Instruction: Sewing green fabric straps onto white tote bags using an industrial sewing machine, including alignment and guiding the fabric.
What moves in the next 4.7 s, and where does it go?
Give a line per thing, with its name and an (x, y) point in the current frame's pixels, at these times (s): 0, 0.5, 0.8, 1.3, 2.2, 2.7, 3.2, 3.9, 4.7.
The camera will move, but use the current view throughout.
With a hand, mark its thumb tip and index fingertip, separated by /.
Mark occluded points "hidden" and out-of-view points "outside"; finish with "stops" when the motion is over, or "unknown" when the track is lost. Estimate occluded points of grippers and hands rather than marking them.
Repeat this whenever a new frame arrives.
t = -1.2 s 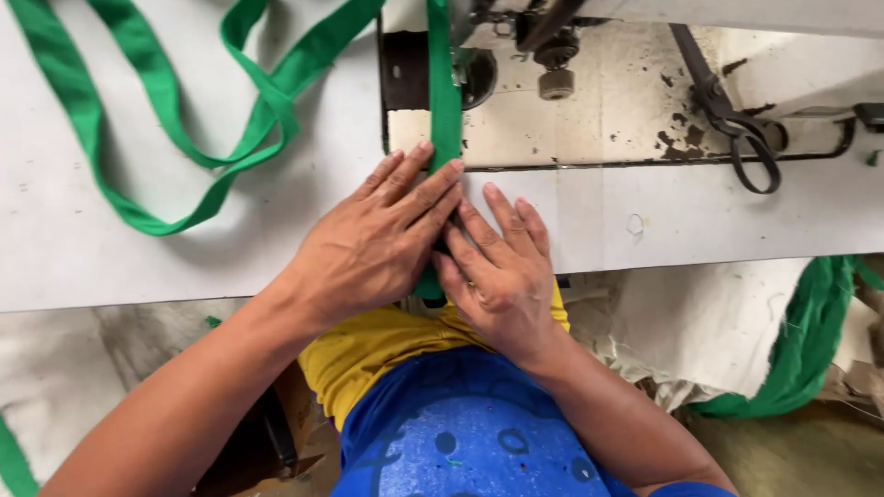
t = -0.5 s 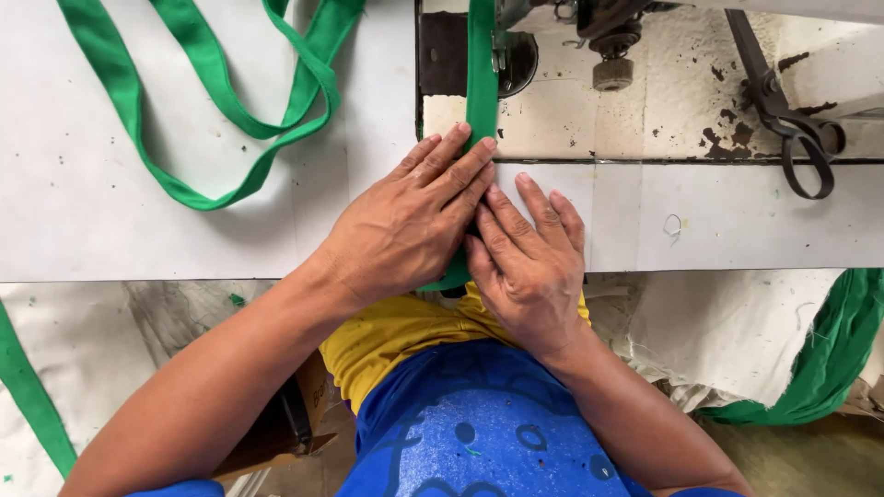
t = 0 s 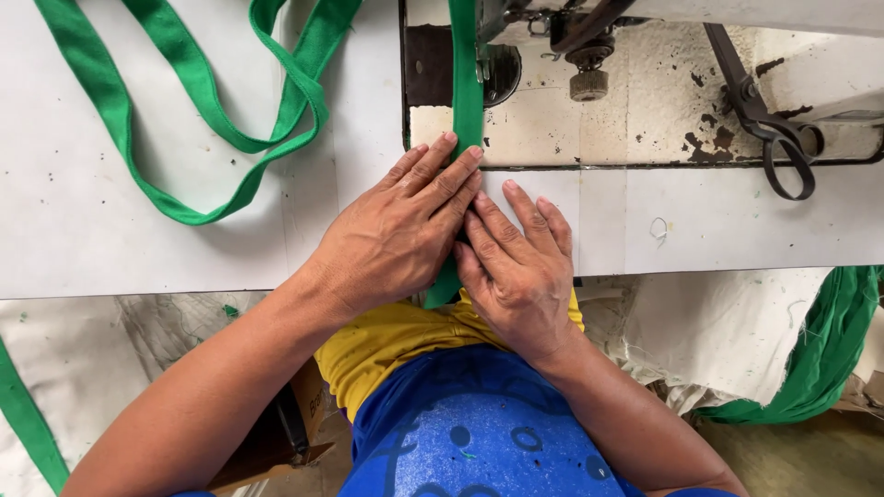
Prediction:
green fabric strap: (467, 104) (468, 99) (468, 98) (467, 84) (460, 13) (458, 1) (458, 1) hidden hidden
green fabric strap: hidden hidden hidden hidden (460, 231) (476, 210) (480, 195) (478, 199) (460, 289)
left hand: (454, 227)/(481, 174) (457, 227)/(481, 176) (460, 228)/(481, 176) (460, 201)/(474, 162) (445, 91)/(474, 64) (451, 109)/(471, 91) (465, 145)/(473, 115) (478, 140)/(470, 92) (472, 199)/(485, 146)
right hand: (462, 239)/(464, 214) (464, 239)/(465, 214) (466, 239)/(465, 214) (466, 289)/(470, 258) (477, 287)/(432, 279) (488, 222)/(476, 215) (486, 170)/(470, 159) (448, 346)/(482, 282) (473, 245)/(471, 208)

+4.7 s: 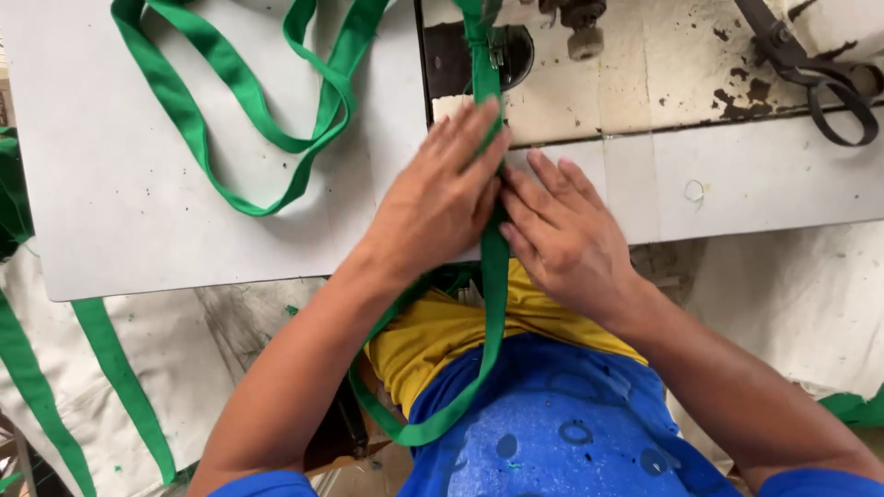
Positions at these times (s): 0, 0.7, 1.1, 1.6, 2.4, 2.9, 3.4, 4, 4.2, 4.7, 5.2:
green fabric strap: (495, 262) (487, 255) (495, 169) (497, 172) (501, 181) (500, 164) (496, 156) (492, 153) (489, 150) stops
left hand: (500, 176)/(508, 123) (492, 179)/(509, 130) (492, 178)/(510, 129) (488, 158)/(509, 126) (532, 342)/(533, 272) (499, 200)/(509, 139) (488, 197)/(508, 148) (482, 190)/(501, 138) stops
right hand: (504, 220)/(499, 185) (500, 214)/(500, 182) (503, 209)/(501, 180) (526, 239)/(512, 227) (576, 216)/(562, 209) (496, 249)/(496, 205) (495, 231)/(489, 194) (490, 217)/(484, 183) stops

